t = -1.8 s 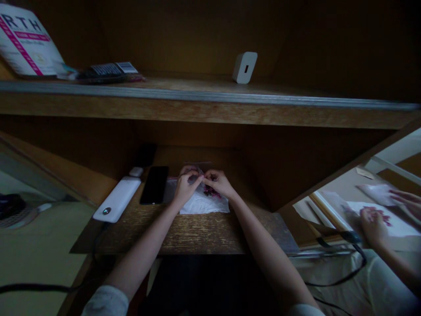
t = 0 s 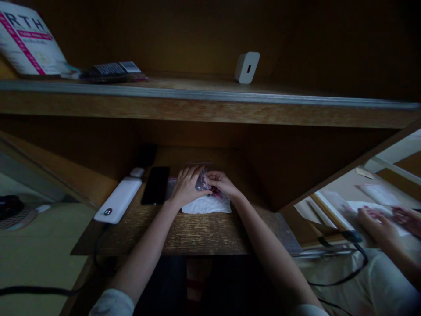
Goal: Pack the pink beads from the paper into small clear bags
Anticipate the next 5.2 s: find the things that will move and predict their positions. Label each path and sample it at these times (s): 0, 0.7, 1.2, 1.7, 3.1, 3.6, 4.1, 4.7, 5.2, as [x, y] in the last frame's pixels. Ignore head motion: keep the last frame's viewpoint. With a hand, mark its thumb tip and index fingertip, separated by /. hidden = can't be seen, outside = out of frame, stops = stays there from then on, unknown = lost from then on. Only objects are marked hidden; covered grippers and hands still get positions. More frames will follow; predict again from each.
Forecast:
right hand: [204, 180]/[203, 180] [205, 180]/[205, 179] [218, 183]/[215, 183] [217, 184]/[215, 185] [219, 185]/[217, 184] [209, 178]/[208, 179] [203, 182]/[206, 187] [220, 181]/[217, 181] [221, 189]/[219, 189]

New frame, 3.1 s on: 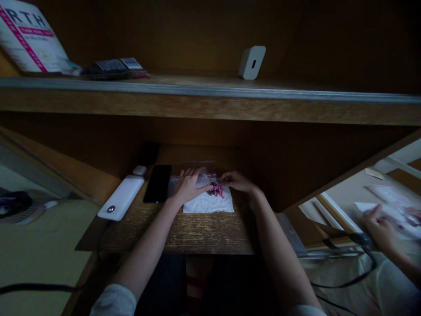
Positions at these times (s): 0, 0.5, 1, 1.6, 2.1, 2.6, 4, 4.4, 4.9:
right hand: [221, 184]/[219, 183] [211, 177]/[210, 178] [205, 181]/[209, 186] [223, 180]/[219, 180] [223, 188]/[221, 188] [217, 177]/[217, 178] [223, 189]/[222, 189] [216, 177]/[215, 178] [224, 184]/[222, 184]

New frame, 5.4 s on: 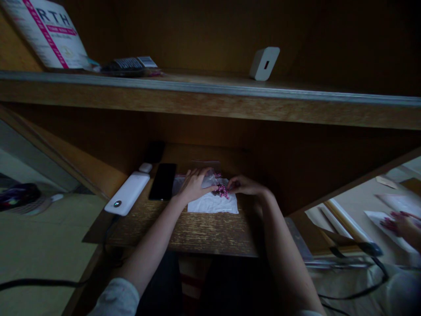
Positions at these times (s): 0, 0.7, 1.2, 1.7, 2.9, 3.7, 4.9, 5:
left hand: [217, 188]/[212, 169] [217, 188]/[212, 170] [217, 189]/[213, 170] [216, 187]/[211, 169] [216, 187]/[212, 169] [215, 185]/[209, 167] [209, 173]/[209, 175] [210, 175]/[211, 177]
right hand: [230, 194]/[229, 192] [229, 181]/[228, 181] [220, 180]/[219, 179] [224, 186]/[222, 186] [224, 181]/[223, 181] [213, 179]/[213, 182] [218, 177]/[216, 169] [217, 177]/[215, 170]

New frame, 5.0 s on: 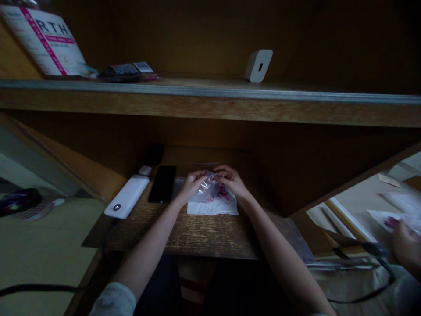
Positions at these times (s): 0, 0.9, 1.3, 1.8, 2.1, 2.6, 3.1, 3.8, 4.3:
small clear zip bag: [209, 187] [209, 189] [208, 192] [208, 172] [195, 166] [199, 171] stops
small bunch of pink beads: [210, 199] [210, 200] [209, 201] [205, 183] [195, 175] [200, 177] stops
left hand: [209, 176]/[210, 178] [212, 179]/[211, 184] [212, 180]/[212, 186] [204, 173]/[198, 167] [198, 171]/[197, 164] [199, 173]/[199, 163] [186, 172]/[186, 169] [187, 177]/[186, 174] [187, 177]/[188, 174]
right hand: [216, 178]/[214, 171] [214, 181]/[211, 175] [212, 183]/[210, 178] [223, 168]/[225, 159] [227, 165]/[221, 170] [226, 164]/[220, 170] [228, 164]/[222, 169] [229, 163]/[223, 170] [241, 165]/[227, 166]

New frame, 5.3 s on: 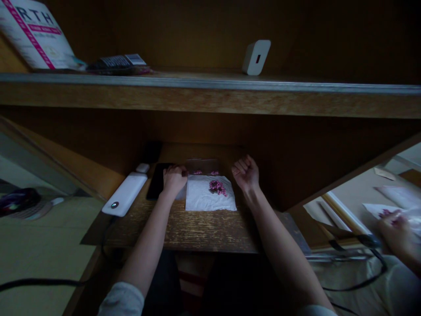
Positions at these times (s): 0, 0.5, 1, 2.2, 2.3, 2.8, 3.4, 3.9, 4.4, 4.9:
small clear zip bag: [182, 186] [182, 186] [181, 185] [179, 183] [184, 173] [190, 162] [183, 158] [183, 160] [188, 163] [198, 167]
left hand: [186, 172]/[187, 173] [189, 182]/[182, 179] [186, 182]/[184, 178] [179, 176]/[182, 176] [180, 169]/[180, 169] [177, 152]/[185, 158] [185, 157]/[181, 155] [186, 157]/[178, 161] [191, 162]/[186, 160] [199, 169]/[198, 166]
right hand: [247, 155]/[250, 167] [241, 156]/[242, 156] [244, 156]/[244, 158] [254, 153]/[254, 164] [255, 152]/[256, 166] [247, 156]/[250, 160] [249, 156]/[248, 155] [254, 153]/[244, 159] [242, 154]/[228, 154] [221, 164]/[214, 164]

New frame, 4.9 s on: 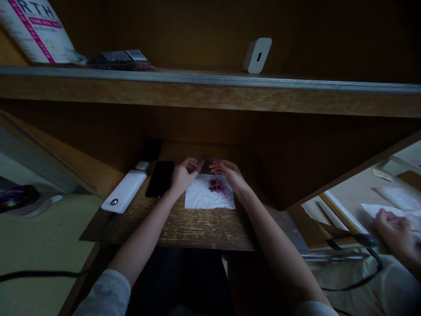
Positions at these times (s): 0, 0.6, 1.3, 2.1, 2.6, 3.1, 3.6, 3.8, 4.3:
small clear zip bag: [197, 166] [199, 167] [203, 172] [202, 174] stops
left hand: [198, 168]/[197, 165] [202, 173]/[200, 170] [205, 171]/[205, 170] [211, 185]/[205, 160] [210, 183]/[206, 163] [210, 186]/[208, 167] [208, 180]/[202, 165] [209, 181]/[201, 166] [210, 184]/[201, 169]
right hand: [220, 164]/[213, 163] [204, 173]/[203, 172] [206, 173]/[206, 172] [209, 172]/[211, 173] [207, 176]/[205, 172] [206, 178]/[202, 176] [219, 172]/[216, 171] [222, 179]/[219, 179] [218, 180]/[214, 180]

